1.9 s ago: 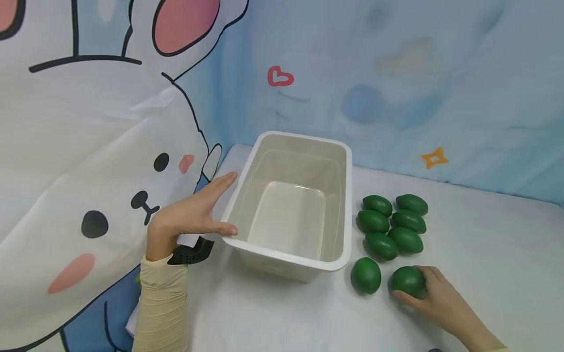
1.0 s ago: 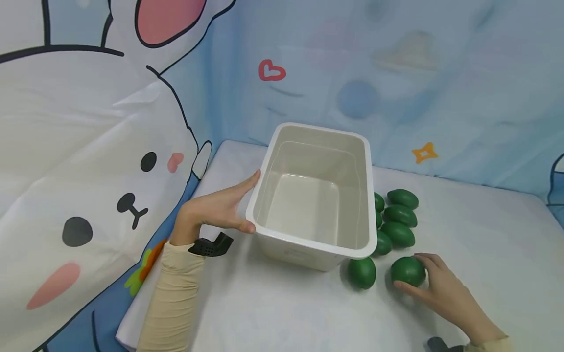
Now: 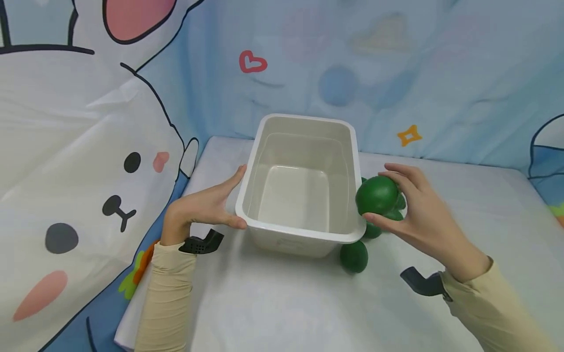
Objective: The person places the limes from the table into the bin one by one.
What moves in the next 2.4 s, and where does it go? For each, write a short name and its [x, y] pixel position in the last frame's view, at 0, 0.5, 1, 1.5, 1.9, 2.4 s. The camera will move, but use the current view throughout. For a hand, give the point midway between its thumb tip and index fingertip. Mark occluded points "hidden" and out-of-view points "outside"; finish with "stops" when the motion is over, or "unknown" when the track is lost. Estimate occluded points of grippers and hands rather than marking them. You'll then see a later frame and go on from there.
green lime: [377, 197] [343, 196] [303, 180] stops
right hand: [386, 197] [354, 195] [383, 191] [391, 238] [376, 255] [371, 255]

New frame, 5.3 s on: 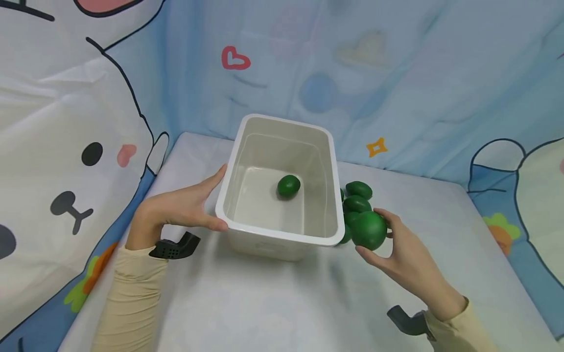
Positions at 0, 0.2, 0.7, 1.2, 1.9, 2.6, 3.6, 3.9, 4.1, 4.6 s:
green lime: [368, 231] [368, 222] [347, 215] [262, 224] stops
green lime: [346, 233] [346, 233] [346, 233] [346, 233] [346, 233] [342, 238] [342, 244] stops
right hand: [379, 227] [378, 219] [357, 213] [364, 227] [359, 237] [353, 236] [352, 238] [350, 244] [351, 242] [355, 244]

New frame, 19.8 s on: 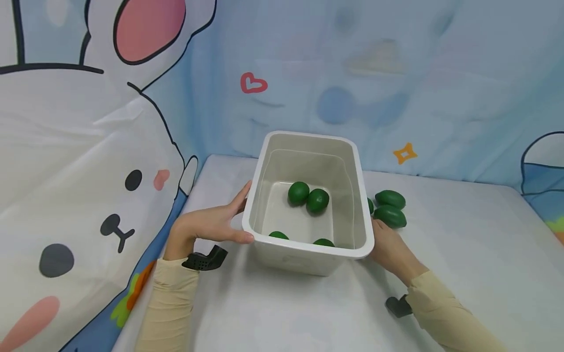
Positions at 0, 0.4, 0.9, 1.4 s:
green lime: hidden hidden [379, 232] [393, 227]
right hand: [372, 230] [376, 232] [388, 232] [404, 226]

